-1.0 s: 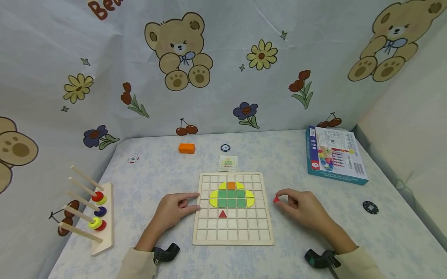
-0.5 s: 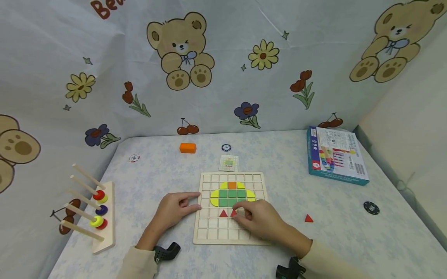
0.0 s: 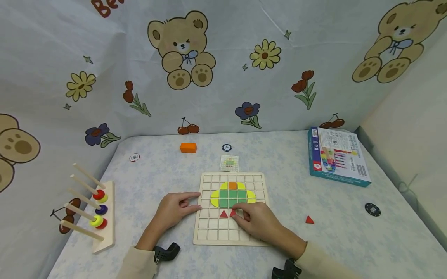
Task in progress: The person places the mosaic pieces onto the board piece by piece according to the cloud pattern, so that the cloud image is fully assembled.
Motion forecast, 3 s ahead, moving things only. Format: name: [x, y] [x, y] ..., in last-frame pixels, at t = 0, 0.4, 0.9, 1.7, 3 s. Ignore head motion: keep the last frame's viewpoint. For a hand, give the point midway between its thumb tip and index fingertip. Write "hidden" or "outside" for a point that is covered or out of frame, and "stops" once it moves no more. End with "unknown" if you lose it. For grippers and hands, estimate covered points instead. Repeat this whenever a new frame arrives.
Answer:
red triangle mosaic piece: [309, 220] [309, 220] [309, 220] [308, 220] [244, 214]
right hand: [234, 216] [234, 217] [247, 209] [311, 221] [244, 217]

